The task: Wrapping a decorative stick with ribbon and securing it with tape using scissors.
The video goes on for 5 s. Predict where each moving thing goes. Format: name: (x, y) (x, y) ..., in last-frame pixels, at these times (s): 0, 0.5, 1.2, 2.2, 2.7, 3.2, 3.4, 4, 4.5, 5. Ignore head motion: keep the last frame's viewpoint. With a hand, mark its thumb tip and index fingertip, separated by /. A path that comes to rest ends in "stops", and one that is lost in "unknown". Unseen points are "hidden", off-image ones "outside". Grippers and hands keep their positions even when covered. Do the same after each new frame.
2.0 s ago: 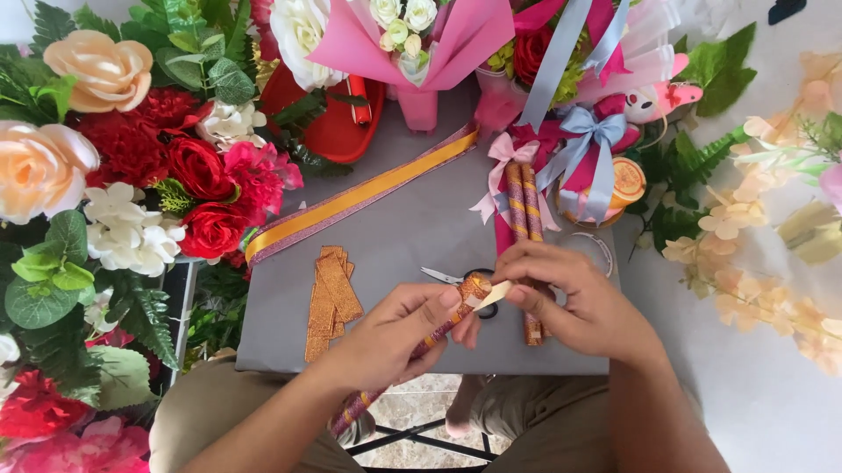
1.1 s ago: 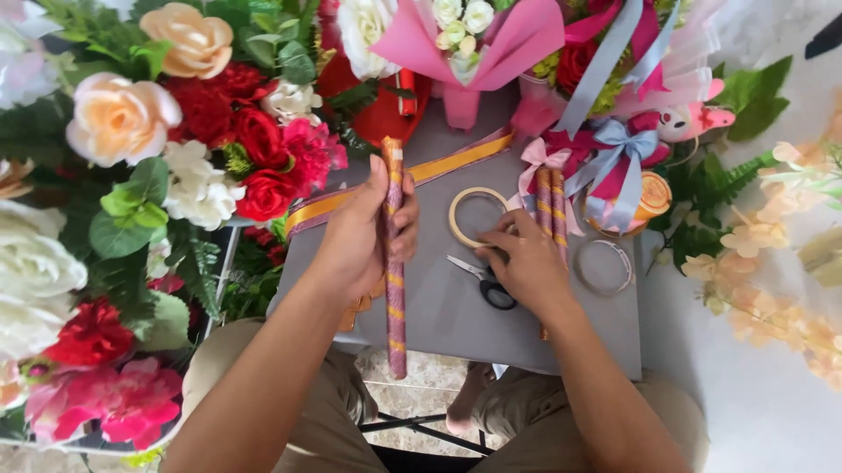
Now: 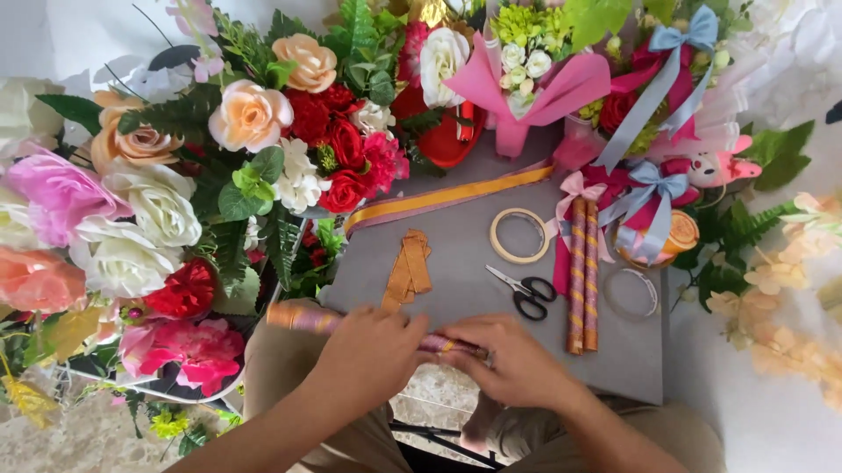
purple and gold ribbon-wrapped stick: (379, 332) (338, 345) (339, 335) (418, 275) (411, 285) (409, 291) stops
short orange glitter ribbon strip: (417, 264) (419, 261) (434, 259) (544, 296) (513, 292) (509, 303) (506, 303) (512, 287) stops
left hand: (435, 358)/(411, 338) (400, 330)/(391, 320) (402, 302)/(395, 314) (512, 266)/(480, 276) (513, 288)/(475, 284) (498, 288)/(474, 284) (495, 286)/(473, 285) (499, 288)/(475, 284) (499, 288)/(476, 286) (502, 295)/(470, 291)
right hand: (439, 354)/(438, 352) (415, 254)/(431, 257) (438, 250)/(435, 237) (554, 277)/(542, 279) (517, 285)/(519, 282) (510, 292)/(518, 289) (512, 291)/(519, 290) (513, 286)/(513, 263) (513, 285)/(507, 268) (513, 287)/(508, 274)

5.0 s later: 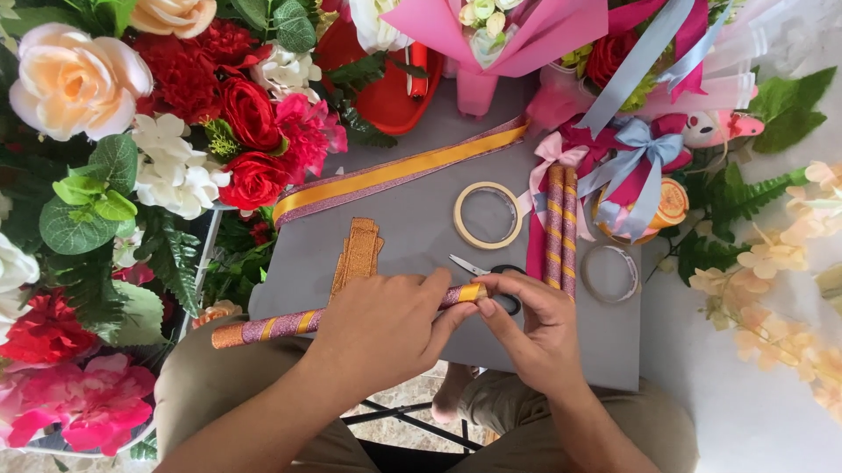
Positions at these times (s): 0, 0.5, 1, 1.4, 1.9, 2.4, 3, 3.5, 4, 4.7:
purple and gold ribbon-wrapped stick: (350, 314) (325, 306) (337, 308) (361, 312) (376, 315) (382, 318) (378, 321) (369, 310) (370, 300) (377, 306)
cream masking tape roll: (487, 215) (487, 215) (487, 214) (451, 253) (451, 259) (456, 261) (455, 267) (443, 255) (439, 238) (446, 245)
black-handled scissors: (488, 279) (488, 279) (488, 279) (488, 279) (488, 279) (488, 279) (488, 279) (488, 279) (514, 263) (507, 283)
short orange glitter ribbon strip: (480, 300) (462, 288) (474, 299) (490, 323) (498, 334) (504, 336) (501, 343) (489, 328) (486, 322) (490, 331)
left hand: (468, 310)/(429, 302) (452, 294)/(410, 303) (462, 304)/(426, 304) (478, 330)/(456, 312) (486, 338)/(457, 323) (491, 342)/(461, 322) (491, 346)/(454, 334) (479, 331)/(442, 326) (464, 314)/(425, 317) (467, 320)/(425, 325)
right hand: (481, 302)/(474, 283) (552, 235)/(544, 224) (486, 242)/(488, 242) (480, 278)/(472, 282) (517, 272)/(512, 258) (510, 267)/(506, 266) (516, 268)/(511, 270) (510, 282)/(512, 272) (525, 279)/(522, 266) (493, 315)/(509, 283)

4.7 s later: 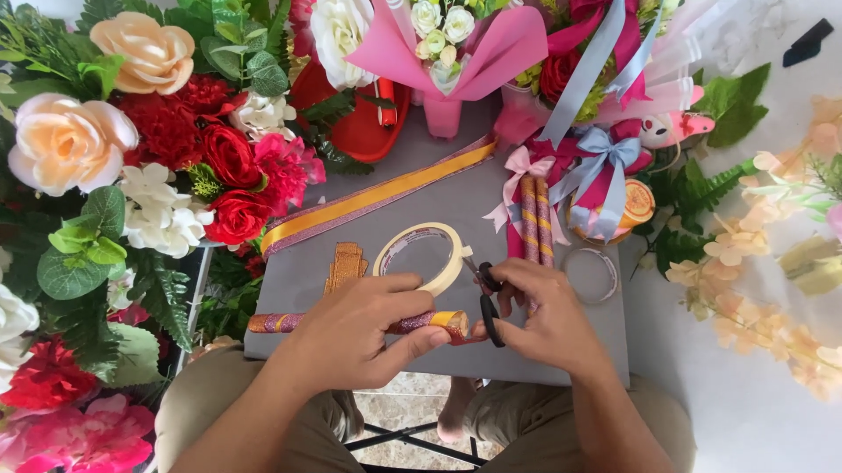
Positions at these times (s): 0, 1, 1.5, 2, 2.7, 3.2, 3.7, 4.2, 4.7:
purple and gold ribbon-wrapped stick: (358, 323) (359, 325) (354, 324) (341, 319) (315, 311) (316, 318) (321, 325) (322, 324) (327, 330)
cream masking tape roll: (418, 260) (420, 264) (418, 264) (405, 258) (376, 244) (379, 252) (387, 262) (386, 264) (393, 272)
black-handled scissors: (485, 292) (484, 284) (485, 282) (495, 271) (469, 293) (437, 282) stops
short orange glitter ribbon strip: (466, 338) (470, 339) (465, 341) (453, 330) (430, 294) (436, 299) (445, 310) (445, 310) (453, 317)
left hand: (442, 329)/(406, 338) (444, 333)/(406, 339) (439, 334)/(402, 342) (431, 320)/(388, 335) (413, 292)/(384, 311) (422, 301)/(393, 316) (428, 316)/(397, 328) (428, 318)/(399, 328) (443, 324)/(411, 330)
right hand: (475, 324)/(488, 292) (472, 314)/(484, 291) (478, 306)/(491, 299) (502, 287)/(509, 289) (485, 314)/(492, 285) (451, 279)/(450, 276) (451, 275)/(455, 278) (464, 275)/(460, 274) (464, 314)/(468, 298)

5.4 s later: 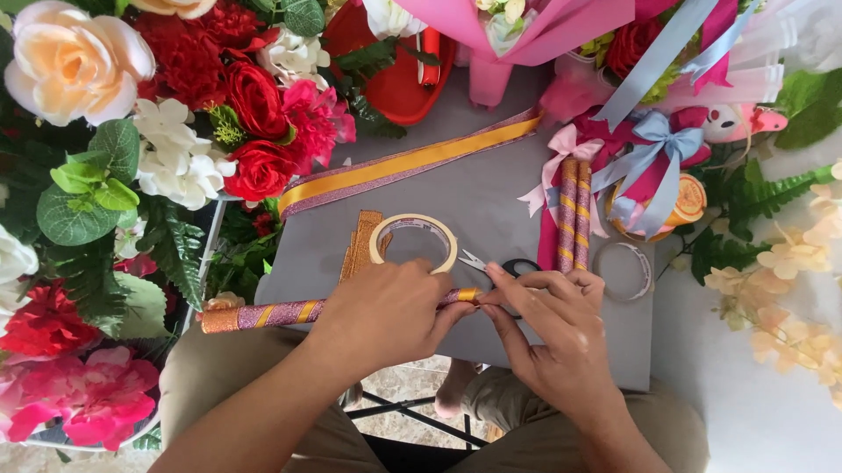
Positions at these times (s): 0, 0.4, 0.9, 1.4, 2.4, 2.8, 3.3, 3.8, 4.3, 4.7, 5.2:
purple and gold ribbon-wrapped stick: (342, 309) (341, 310) (341, 310) (339, 311) (344, 303) (350, 302) (352, 304) (352, 304) (351, 308) (354, 308) (376, 291)
cream masking tape roll: (413, 247) (411, 248) (411, 250) (408, 249) (424, 235) (431, 229) (431, 233) (427, 235) (422, 239) (428, 244) (471, 229)
short orange glitter ribbon strip: (479, 301) (478, 301) (477, 301) (476, 299) (486, 301) (492, 298) (492, 299) (490, 296) (489, 297) (491, 308) (500, 297)
left hand: (469, 304)/(428, 305) (468, 303)/(425, 308) (468, 302)/(426, 311) (467, 301)/(423, 311) (476, 307)/(433, 308) (482, 306)/(443, 298) (485, 307)/(446, 295) (481, 306)/(444, 293) (478, 308)/(441, 296) (481, 316)/(445, 302) (486, 315)/(464, 290)
right hand: (488, 302)/(487, 269) (488, 302)/(492, 269) (486, 296)/(488, 267) (480, 293)/(486, 270) (485, 307)/(475, 284) (493, 294)/(479, 288) (491, 295)/(479, 290) (490, 297)/(477, 288) (486, 297)/(473, 293) (508, 276)/(496, 247) (500, 269)/(486, 258)

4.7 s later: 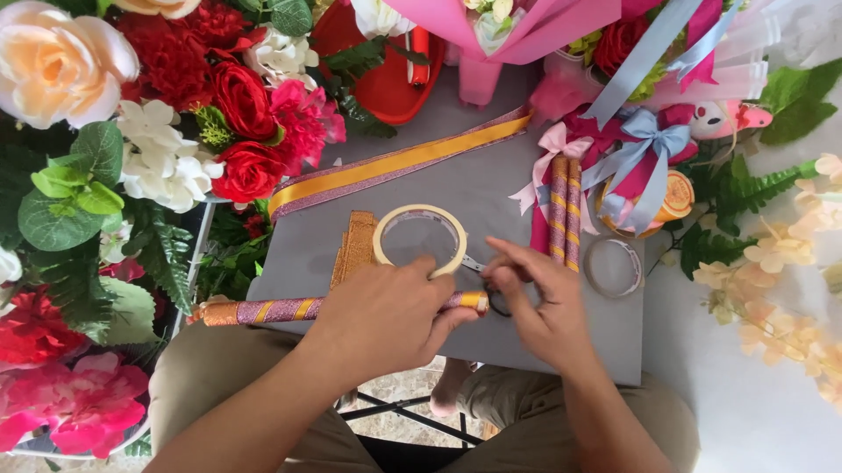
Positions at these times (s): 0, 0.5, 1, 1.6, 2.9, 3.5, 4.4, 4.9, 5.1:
purple and gold ribbon-wrapped stick: (346, 307) (367, 290) (345, 291) (354, 279) (351, 288) (355, 293) (357, 277) (365, 282) (367, 285)
cream masking tape roll: (420, 242) (462, 226) (475, 206) stops
short orange glitter ribbon strip: (483, 305) (492, 293) (459, 275) (470, 270) (476, 288) (476, 289) (483, 276) (485, 282) (486, 283)
left hand: (473, 313)/(437, 300) (477, 312)/(456, 287) (446, 302)/(422, 264) (441, 275)/(421, 270) (444, 278)/(475, 265) (447, 289)/(474, 270) (450, 272)/(480, 260) (451, 278)/(471, 233) (451, 279)/(468, 235)
right hand: (499, 272)/(487, 244) (492, 266)/(478, 256) (479, 243)/(475, 229) (474, 300)/(470, 286) (469, 287)/(477, 305) (473, 283)/(475, 288) (480, 279)/(478, 286) (482, 279)/(484, 297) (479, 281)/(483, 300)

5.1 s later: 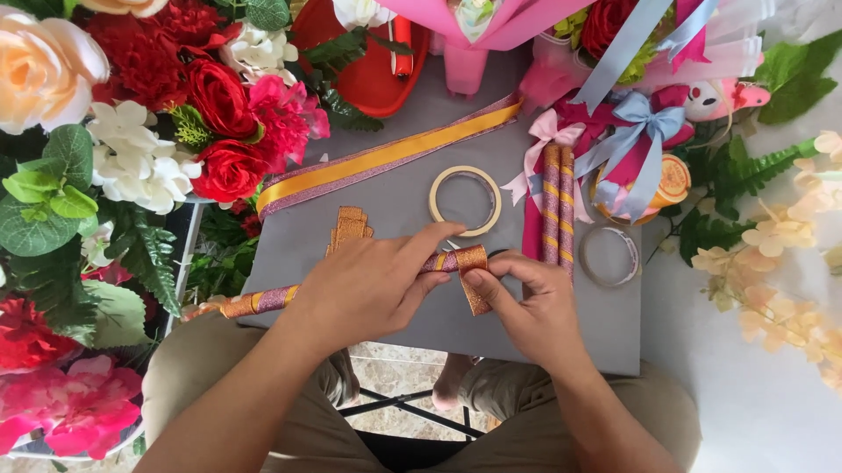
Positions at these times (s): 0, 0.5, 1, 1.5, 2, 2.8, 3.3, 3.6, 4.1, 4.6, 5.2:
purple and gold ribbon-wrapped stick: (354, 282) (353, 293) (352, 269) (350, 279) (352, 283) (352, 279) (345, 287) (346, 290) (344, 294) (346, 298) (354, 305)
left hand: (438, 274)/(455, 229) (439, 284)/(456, 232) (432, 278)/(475, 258) (432, 275)/(473, 256) (435, 273)/(452, 238) (435, 278)/(476, 245) (437, 277)/(470, 256) (440, 278)/(453, 246) (429, 284)/(439, 249) (434, 287)/(444, 254) (447, 295)/(430, 310)
right hand: (468, 275)/(473, 294) (464, 282)/(466, 285) (466, 276)/(464, 259) (462, 276)/(463, 257) (464, 281)/(473, 237) (464, 278)/(467, 248) (463, 282)/(465, 242) (462, 284)/(465, 246) (462, 284)/(458, 255) (461, 284)/(455, 268) (458, 289)/(461, 296)

